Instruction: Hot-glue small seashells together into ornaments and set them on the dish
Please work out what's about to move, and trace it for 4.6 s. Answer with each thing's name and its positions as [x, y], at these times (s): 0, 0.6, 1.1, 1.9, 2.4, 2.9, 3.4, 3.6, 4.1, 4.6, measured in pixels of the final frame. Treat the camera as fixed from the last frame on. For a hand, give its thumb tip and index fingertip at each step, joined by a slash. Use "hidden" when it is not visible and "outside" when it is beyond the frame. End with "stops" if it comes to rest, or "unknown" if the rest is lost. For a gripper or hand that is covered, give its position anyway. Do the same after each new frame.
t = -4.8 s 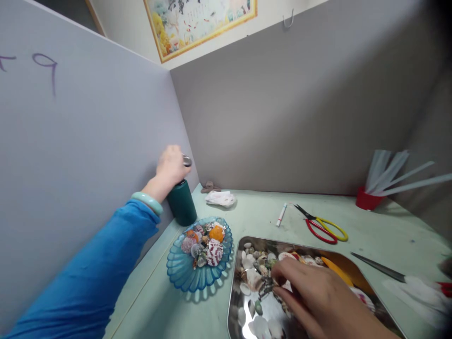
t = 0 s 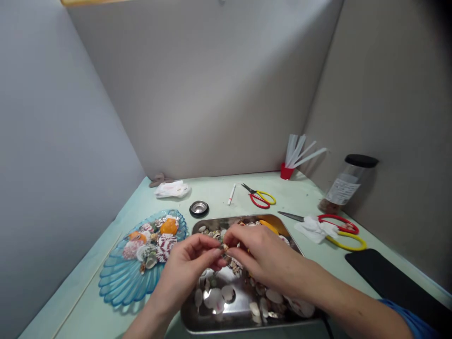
yellow hot glue gun: [255, 268] [255, 268] [255, 268] [255, 268] [259, 256] [256, 229] [269, 225] [258, 236] [246, 269] [244, 276]
small seashell ornament: [223, 248] [223, 247] [217, 248] [219, 249] [214, 244] [211, 238] [214, 241] [210, 236] stops
left hand: [223, 249]/[221, 248] [222, 250]/[220, 247] [215, 245]/[214, 246] [219, 247]/[218, 248] [216, 243]/[213, 243] [211, 238]/[209, 240] [213, 240]/[211, 243] [207, 236]/[205, 237] [208, 236]/[206, 237] [210, 238]/[209, 240]
right hand: [232, 248]/[229, 250] [231, 244]/[226, 247] [232, 256]/[232, 262] [241, 245]/[239, 245] [275, 268]/[270, 258] [257, 244]/[255, 238] [259, 242]/[258, 236] [252, 254]/[247, 236] [252, 272]/[243, 263] [255, 276]/[242, 265]

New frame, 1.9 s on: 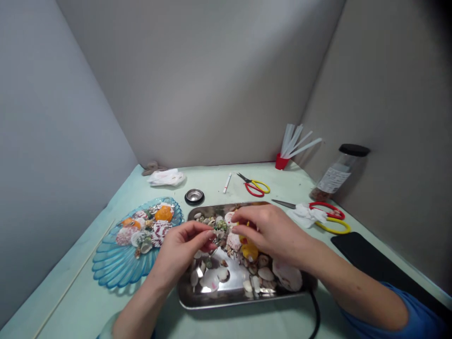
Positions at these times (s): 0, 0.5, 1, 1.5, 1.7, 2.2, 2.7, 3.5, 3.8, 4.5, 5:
yellow hot glue gun: [249, 249] [254, 239] [252, 213] [265, 209] [254, 219] [241, 250] [239, 256] [236, 259] [237, 254] [237, 257] [237, 258]
small seashell ornament: [215, 233] [210, 229] [207, 222] [210, 226] [206, 221] stops
left hand: [215, 231]/[214, 232] [212, 227]/[208, 228] [207, 223]/[205, 225] [209, 224]/[207, 227] [203, 220]/[201, 222] [204, 221]/[201, 222] stops
right hand: [237, 229]/[235, 229] [268, 249]/[263, 241] [253, 227]/[250, 222] [254, 226]/[254, 220] [248, 236]/[242, 220] [247, 253]/[238, 246] [249, 256]/[237, 248] [239, 262]/[236, 245] [241, 257]/[238, 241] [239, 259]/[237, 242] [243, 257]/[236, 243]

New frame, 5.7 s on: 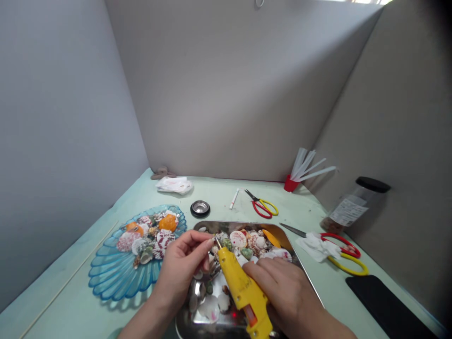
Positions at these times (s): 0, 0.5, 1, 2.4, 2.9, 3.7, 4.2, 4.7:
yellow hot glue gun: [244, 291] [245, 288] [246, 290] hidden [266, 306] stops
small seashell ornament: [215, 239] [215, 239] [215, 239] [213, 234] [213, 235] [213, 236] [221, 246] [226, 251]
left hand: [214, 240]/[212, 243] [214, 239]/[212, 242] [213, 239]/[211, 243] [211, 237]/[207, 238] [212, 239]/[208, 239] [212, 239]/[207, 240] [220, 247]/[217, 250] [224, 253]/[222, 258]
right hand: [246, 291]/[244, 273] [245, 290]/[244, 267] [245, 292]/[245, 269] [246, 286]/[245, 287] [243, 313]/[243, 297] [235, 266]/[235, 267] [240, 247]/[241, 250] [240, 255]/[235, 257]

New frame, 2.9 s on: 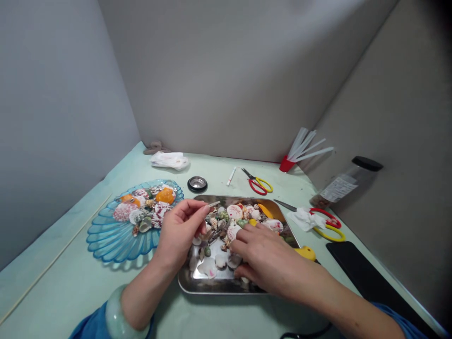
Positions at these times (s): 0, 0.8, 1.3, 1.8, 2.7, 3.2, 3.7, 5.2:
small seashell ornament: [213, 204] [214, 205] [222, 214] [227, 217] [215, 205] [214, 206] [215, 205] [224, 215]
small brown speckled seashell: hidden hidden [235, 209] [231, 213] [218, 202] [217, 203] [217, 203] hidden
left hand: [213, 207]/[208, 209] [212, 208]/[207, 209] [221, 215]/[217, 217] [225, 219]/[222, 224] [212, 208]/[209, 212] [213, 209]/[209, 212] [213, 208]/[209, 212] [220, 215]/[218, 221]
right hand: [239, 270]/[239, 258] [233, 232]/[232, 233] [242, 213]/[243, 215] [241, 220]/[237, 222] [235, 241]/[237, 245] [229, 248]/[224, 249] [232, 214]/[225, 218] [235, 220]/[230, 203]

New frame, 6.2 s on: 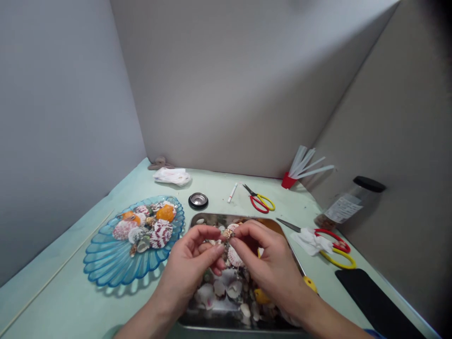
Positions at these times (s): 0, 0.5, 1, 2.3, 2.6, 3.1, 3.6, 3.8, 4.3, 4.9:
left hand: [226, 244]/[219, 234] [225, 243]/[219, 237] [228, 250]/[226, 242] [224, 247]/[222, 247] [223, 247]/[222, 249] [227, 247]/[220, 239] [227, 246]/[221, 232] [227, 246]/[223, 233] [224, 243]/[225, 235] [225, 243]/[226, 239]
right hand: [235, 239]/[234, 247] [234, 235]/[234, 241] [229, 238]/[233, 241] [228, 242]/[235, 247] [228, 243]/[235, 247] [228, 240]/[232, 244] [226, 242]/[231, 248] [229, 240]/[231, 248] [229, 242]/[231, 254] [231, 244]/[237, 260]

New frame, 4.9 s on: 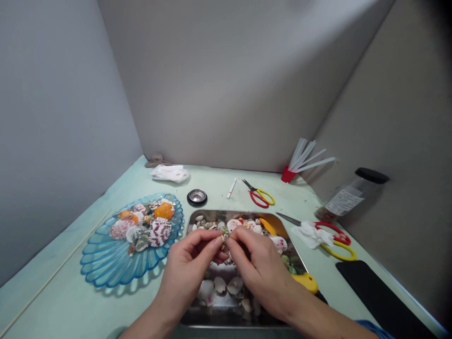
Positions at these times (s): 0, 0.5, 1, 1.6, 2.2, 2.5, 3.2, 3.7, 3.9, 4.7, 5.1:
left hand: [224, 240]/[225, 236] [225, 239]/[223, 236] [224, 238]/[218, 238] [223, 238]/[219, 238] [219, 243]/[220, 247] [219, 241]/[219, 247] [218, 241]/[223, 229] [220, 241]/[226, 231] [220, 240]/[221, 225] [224, 240]/[224, 237] [223, 240]/[220, 238]
right hand: [230, 241]/[237, 257] [230, 240]/[236, 257] [231, 233]/[235, 250] [227, 238]/[229, 251] [226, 241]/[232, 252] [225, 240]/[231, 251] [226, 236]/[236, 251] [227, 240]/[236, 252] [229, 236]/[235, 249] stops

